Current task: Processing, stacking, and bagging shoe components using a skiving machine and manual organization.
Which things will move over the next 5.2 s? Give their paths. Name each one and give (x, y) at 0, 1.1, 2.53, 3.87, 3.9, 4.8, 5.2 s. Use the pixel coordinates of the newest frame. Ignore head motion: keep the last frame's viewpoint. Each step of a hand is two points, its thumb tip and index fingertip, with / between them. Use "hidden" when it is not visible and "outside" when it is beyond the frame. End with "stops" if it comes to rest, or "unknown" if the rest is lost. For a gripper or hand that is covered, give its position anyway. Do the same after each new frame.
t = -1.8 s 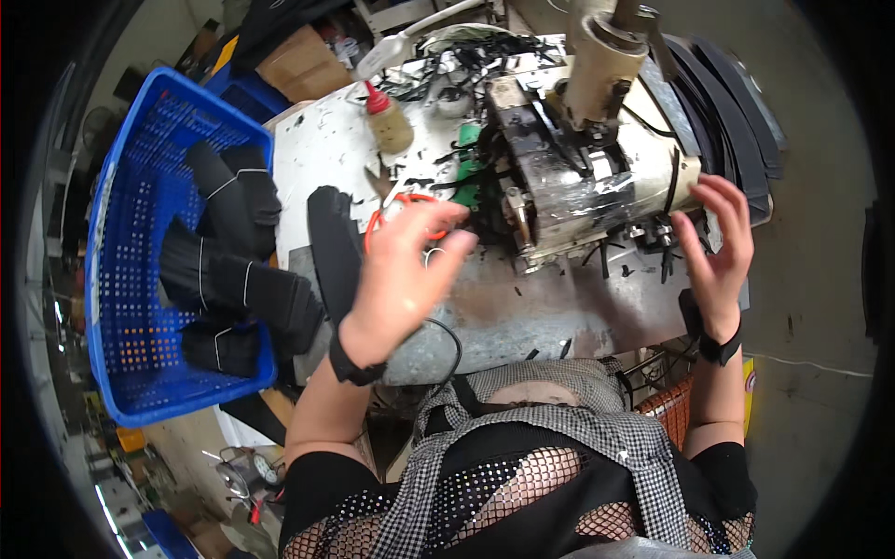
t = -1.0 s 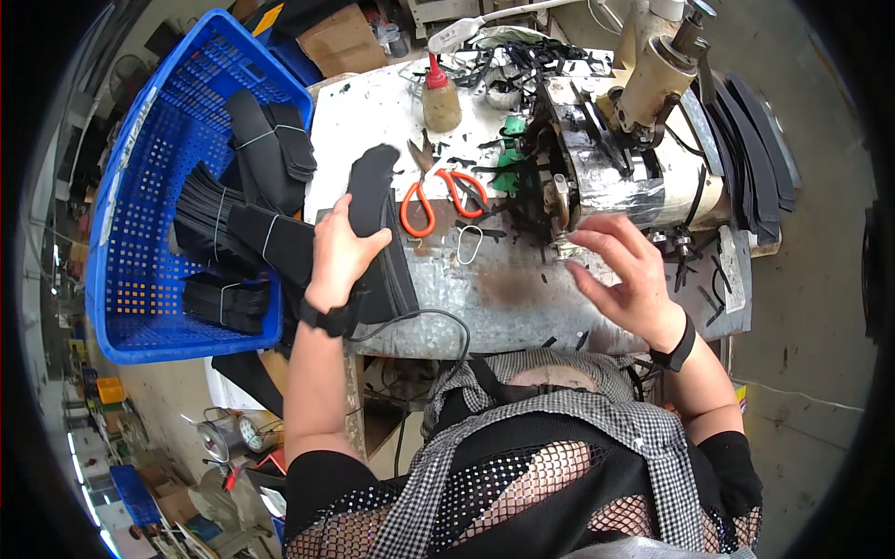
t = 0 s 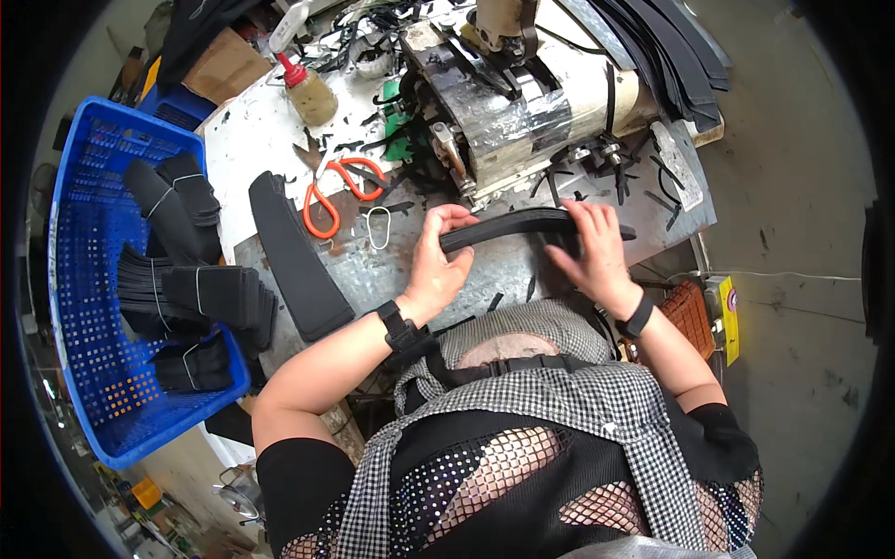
stack of black curved shoe pieces: (531, 221) (526, 199) (553, 210) (596, 206) (590, 209) (580, 217) (622, 198)
left hand: (464, 248)/(459, 209) (484, 157)/(492, 142) (448, 141)/(455, 177) (492, 166)/(525, 160) (485, 163)/(518, 160) (455, 151)/(481, 160) (549, 238)/(551, 138)
right hand: (564, 244)/(573, 199) (552, 230)/(533, 201) (549, 169)/(532, 181) (584, 192)/(579, 204) (577, 189)/(572, 202) (553, 169)/(569, 197) (618, 218)/(626, 221)

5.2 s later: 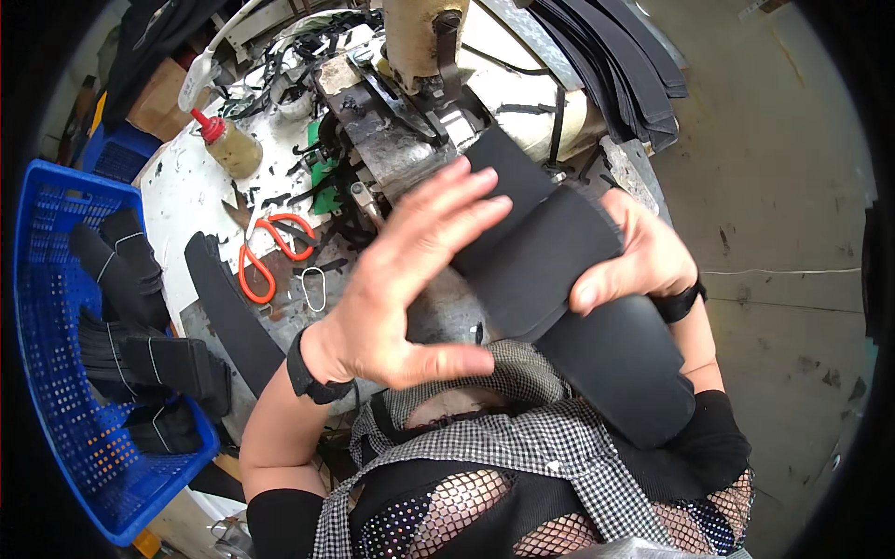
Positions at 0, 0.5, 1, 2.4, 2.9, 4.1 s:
stack of black curved shoe pieces: (566, 293) (524, 282) (528, 300) (629, 208) (494, 236) (390, 260)
left hand: (484, 330)/(484, 204) (384, 206)/(418, 201) (434, 260)/(466, 243) (302, 108)/(303, 102) (469, 216)/(464, 159) (368, 243)/(361, 218)
right hand: (564, 293)/(575, 287) (495, 219)/(519, 244) (523, 298)/(546, 309) (630, 240)/(631, 263) (494, 284)/(482, 279) (692, 125)/(696, 105)

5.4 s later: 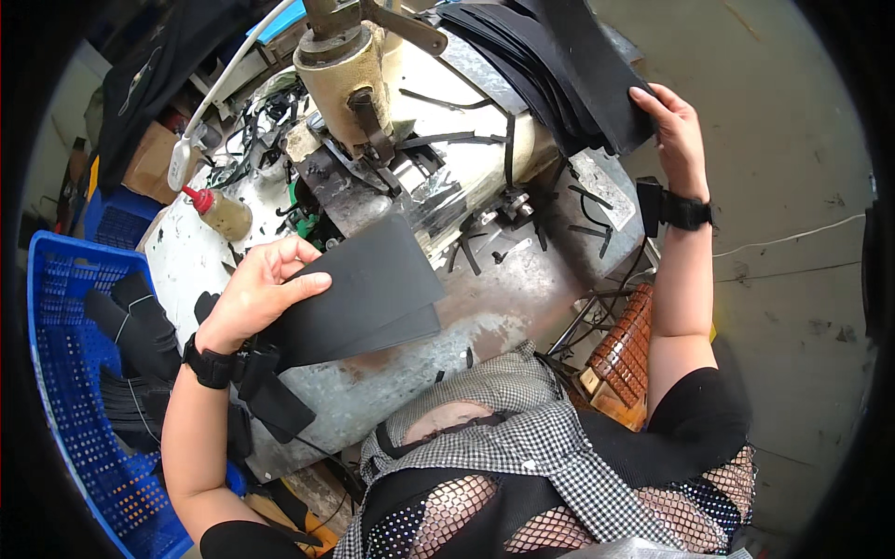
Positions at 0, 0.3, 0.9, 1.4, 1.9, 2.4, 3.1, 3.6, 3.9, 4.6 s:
stack of black curved shoe pieces: (350, 300) (345, 293) (342, 305) (346, 293) (350, 294) (346, 284) (351, 294) (352, 292) (340, 277) (578, 56)
left hand: (327, 279)/(326, 270) (329, 268)/(326, 269) (330, 286)/(327, 269) (331, 271)/(328, 266) (352, 260)/(348, 246) (332, 258)/(327, 255) (329, 275)/(328, 273) (330, 269)/(328, 267) (326, 252)/(324, 247) (286, 284)/(283, 278)
right hand: (635, 92)/(630, 85) (585, 122)/(601, 94) (635, 100)/(632, 92) (621, 90)/(623, 86) (564, 144)/(548, 121) (579, 129)/(590, 89) (642, 94)/(635, 95) (626, 95)/(641, 86) (551, 173)/(557, 147) (653, 89)/(650, 81)

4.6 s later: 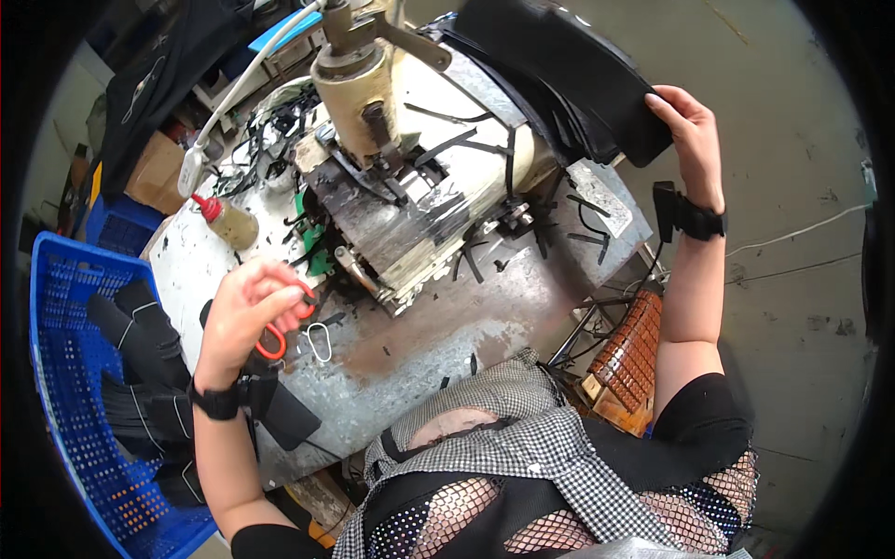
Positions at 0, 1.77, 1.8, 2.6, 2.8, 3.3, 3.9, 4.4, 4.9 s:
stack of black curved shoe pieces: (280, 409) (416, 356) (418, 350) (388, 334) (380, 325) (405, 343) (429, 346) (474, 359) (452, 327)
left hand: (295, 291)/(291, 285) (380, 371)/(377, 354) (381, 367)/(378, 350) (348, 349)/(326, 310) (336, 336)/(302, 281) (391, 315)/(326, 268) (435, 377)/(390, 245) (408, 358)/(451, 276) (408, 382)/(411, 302)
right hand: (645, 99)/(642, 91) (475, 342)/(474, 328) (479, 339)/(476, 323) (444, 347)/(442, 323) (434, 336)/(423, 314) (460, 355)/(453, 327) (454, 339)/(471, 372) (449, 356)/(445, 349) (490, 348)/(475, 338)

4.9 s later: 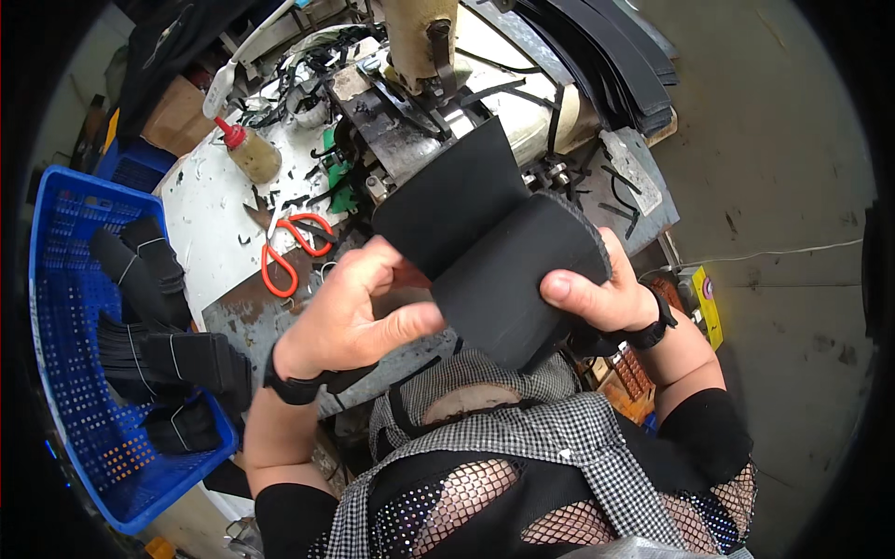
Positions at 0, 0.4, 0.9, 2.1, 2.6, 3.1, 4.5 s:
stack of black curved shoe pieces: (496, 259) (472, 250) (468, 241) (554, 219) (514, 263) (519, 272) (550, 253)
left hand: (439, 317)/(448, 235) (381, 211)/(406, 232) (383, 198)/(396, 228) (453, 237)/(447, 189) (402, 190)/(425, 186) (412, 244)/(425, 231) (487, 292)/(485, 198)
right hand: (533, 287)/(513, 279) (493, 230)/(466, 235) (499, 202)/(467, 207) (578, 190)/(553, 178) (510, 192)/(486, 195) (519, 255)/(502, 246) (550, 260)/(535, 234)

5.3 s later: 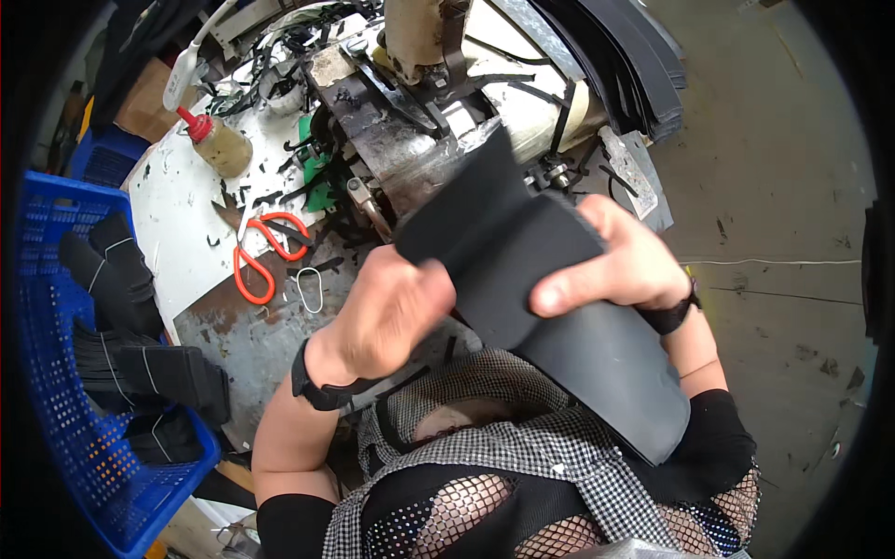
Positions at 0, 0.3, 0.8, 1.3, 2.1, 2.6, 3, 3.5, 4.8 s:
stack of black curved shoe pieces: (545, 300) (523, 293) (544, 308) (558, 268) (645, 192) (555, 223) (477, 255) (409, 268) (392, 257)
left hand: (452, 306)/(456, 227) (370, 219)/(389, 215) (449, 269)/(466, 237) (381, 193)/(411, 207) (290, 102)/(287, 93) (485, 207)/(471, 152) (445, 242)/(443, 192) (387, 240)/(381, 239) (369, 234)/(365, 220)
right hand: (535, 308)/(518, 273) (478, 244)/(477, 245) (531, 309)/(540, 311) (510, 187)/(506, 210) (670, 201)/(660, 213) (581, 209)/(561, 222) (539, 280)/(564, 208) (530, 254)/(515, 192) (669, 83)/(663, 75)

